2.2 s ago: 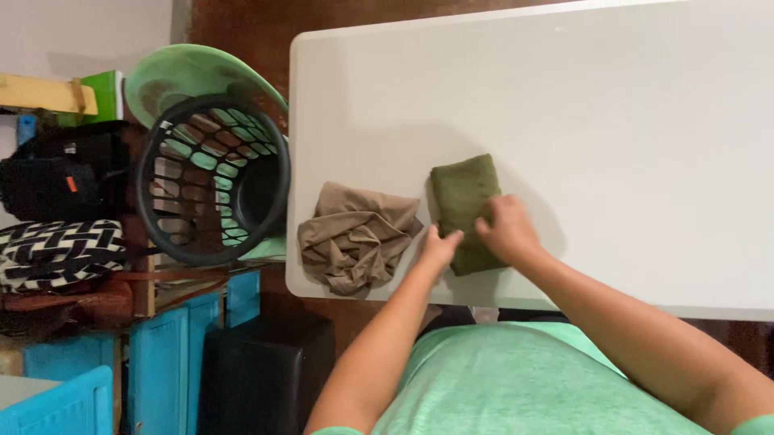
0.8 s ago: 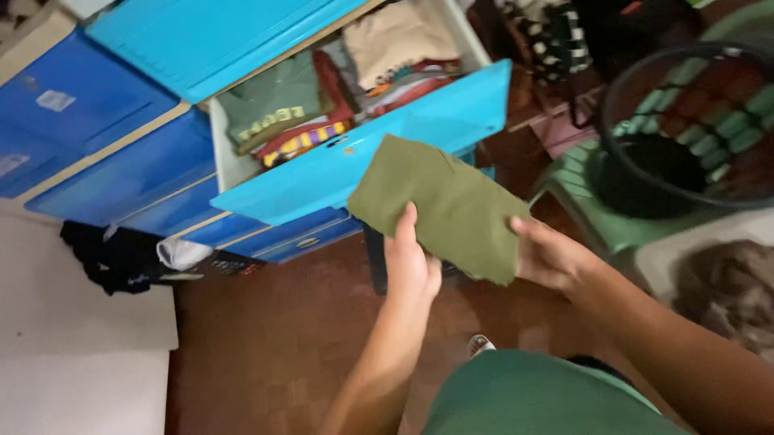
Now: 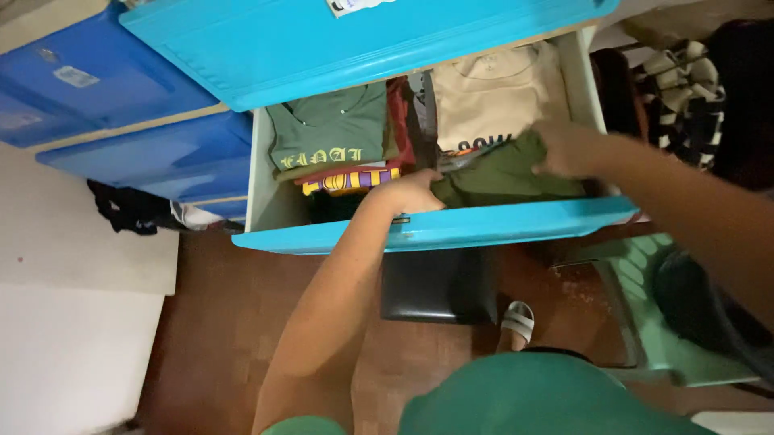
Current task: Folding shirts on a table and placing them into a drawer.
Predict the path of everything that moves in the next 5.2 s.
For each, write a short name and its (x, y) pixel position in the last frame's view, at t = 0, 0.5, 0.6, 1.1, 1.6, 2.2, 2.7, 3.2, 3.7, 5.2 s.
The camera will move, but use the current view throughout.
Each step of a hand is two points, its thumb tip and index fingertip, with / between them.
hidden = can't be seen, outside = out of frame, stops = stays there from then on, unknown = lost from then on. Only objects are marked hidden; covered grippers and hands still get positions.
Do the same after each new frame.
olive green folded shirt: (502, 176) (505, 171) (513, 181) (548, 178) (548, 178) hidden hidden hidden hidden hidden
left hand: (439, 211)/(436, 173) (470, 205)/(483, 183) (472, 211)/(484, 195) (545, 204)/(517, 205) outside outside outside outside outside outside
right hand: (535, 171)/(538, 131) (525, 185)/(505, 174) (523, 195)/(511, 188) (659, 279)/(680, 268) outside outside outside outside outside outside

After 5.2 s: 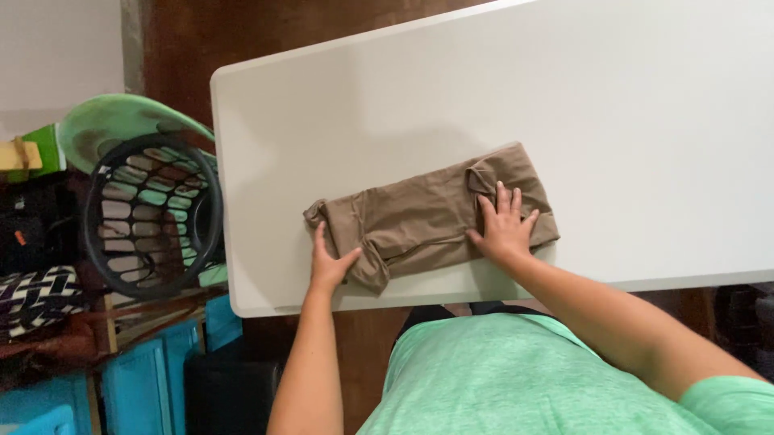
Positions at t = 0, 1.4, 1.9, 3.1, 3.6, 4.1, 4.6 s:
brown garment: (426, 221) (463, 212) (460, 218) (448, 213) (408, 225) stops
left hand: (359, 251)/(321, 221) (328, 266)/(312, 262) (313, 249)/(300, 230) (387, 252)/(381, 224) (467, 228)/(442, 205) (493, 229)/(489, 186) (473, 249)/(485, 226)
right hand: (464, 238)/(483, 189) (587, 223)/(585, 217) (497, 197)/(501, 169) (572, 200)/(586, 191) (486, 241)/(482, 218) (520, 213)/(536, 205) (517, 218)/(532, 198)

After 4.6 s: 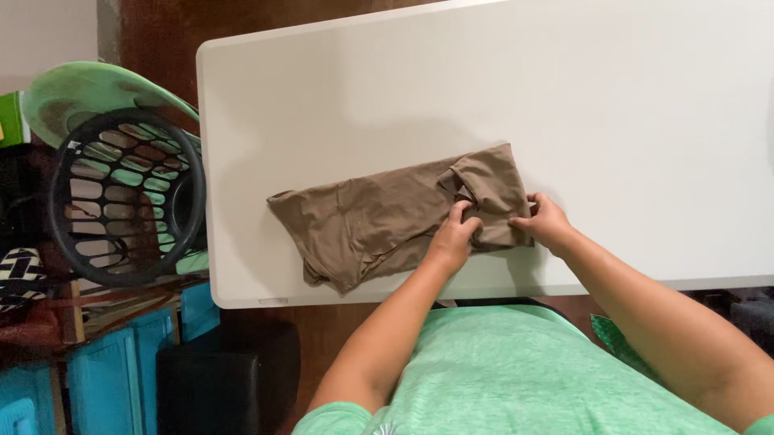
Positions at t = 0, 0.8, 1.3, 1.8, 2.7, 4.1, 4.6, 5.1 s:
brown garment: (404, 217) (376, 221) (368, 221) (341, 229) (348, 227) (325, 251) (338, 247) (343, 250)
left hand: (467, 246)/(480, 223) (427, 246)/(414, 219) (404, 260)/(399, 228) (344, 245)/(337, 242) (365, 255)/(340, 221) (271, 263)/(297, 259) (323, 276)/(291, 272) (311, 277)/(287, 273)
right hand: (511, 217)/(527, 198) (449, 217)/(460, 201) (432, 225)/(450, 208) (343, 282)/(335, 259) (379, 239)/(375, 221) (340, 285)/(316, 281) (372, 242)/(380, 234) (357, 222)/(366, 214)

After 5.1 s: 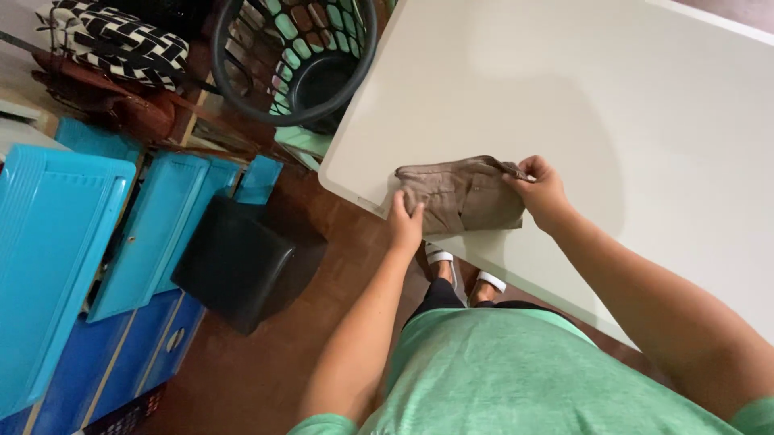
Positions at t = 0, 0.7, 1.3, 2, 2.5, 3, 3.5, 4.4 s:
brown garment: (460, 196) (461, 197) (317, 260) outside outside outside stops
left hand: (425, 203)/(404, 187) (427, 205)/(401, 205) (288, 280)/(308, 268) outside outside outside outside outside
right hand: (505, 176)/(515, 174) (500, 190)/(520, 182) (343, 248)/(346, 233) outside outside outside outside outside

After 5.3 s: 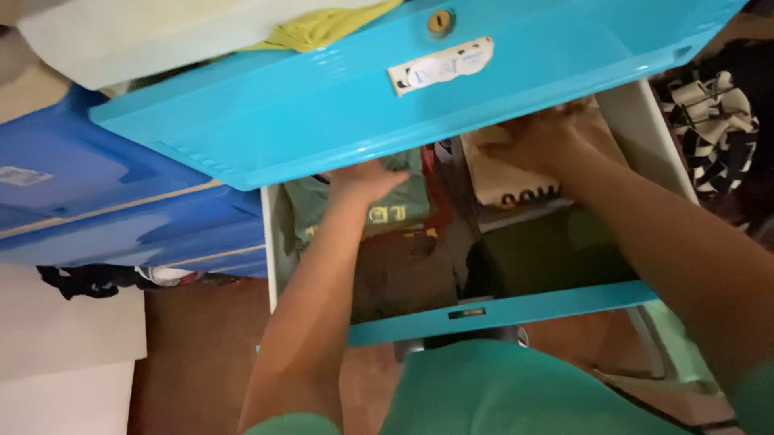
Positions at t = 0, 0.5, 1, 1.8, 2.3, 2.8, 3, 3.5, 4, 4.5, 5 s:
left hand: (407, 174)/(375, 130) (426, 222)/(411, 160) (472, 174)/(465, 169) (433, 133)/(425, 127) (463, 105)/(448, 106) (519, 134)/(497, 98) (513, 138)/(487, 111) (554, 205)/(521, 125) (366, 196)/(320, 162) (345, 171)/(299, 147) (356, 231)/(319, 185)
right hand: (483, 155)/(488, 103) (489, 217)/(481, 160) (492, 155)/(499, 110) (517, 102)/(541, 60) (512, 111)/(530, 66) (521, 132)/(516, 110) (520, 125)/(519, 100) (540, 199)/(522, 181) (380, 179)/(377, 143) (347, 175)/(353, 141) (403, 250)/(386, 198)

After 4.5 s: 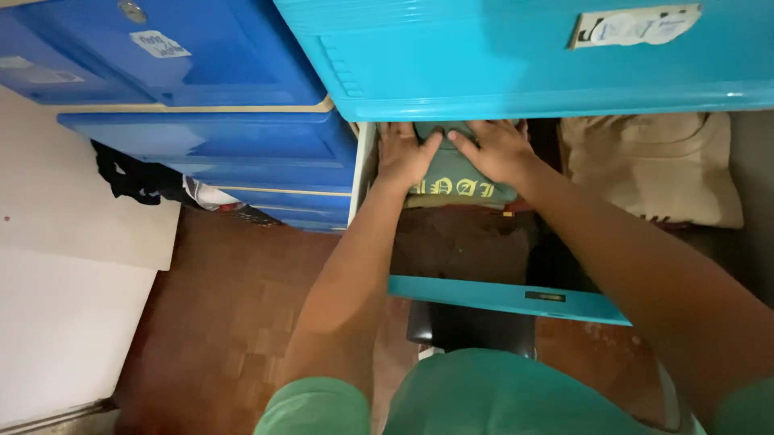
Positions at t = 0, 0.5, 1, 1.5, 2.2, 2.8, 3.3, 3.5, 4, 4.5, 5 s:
left hand: (441, 131)/(400, 97) (446, 190)/(422, 135) (455, 314)/(454, 297) (544, 286)/(534, 275) (513, 187)/(491, 136) (475, 184)/(449, 133) (488, 196)/(461, 140) (488, 197)/(459, 145) (485, 203)/(453, 149) stops
right hand: (449, 134)/(458, 103) (496, 218)/(488, 164) (573, 333)/(573, 300) (608, 271)/(614, 264) (583, 222)/(595, 164) (569, 197)/(615, 137) (563, 206)/(614, 159) (559, 215)/(610, 166) (578, 223)/(623, 175) (580, 230)/(626, 177) (583, 233)/(627, 179)

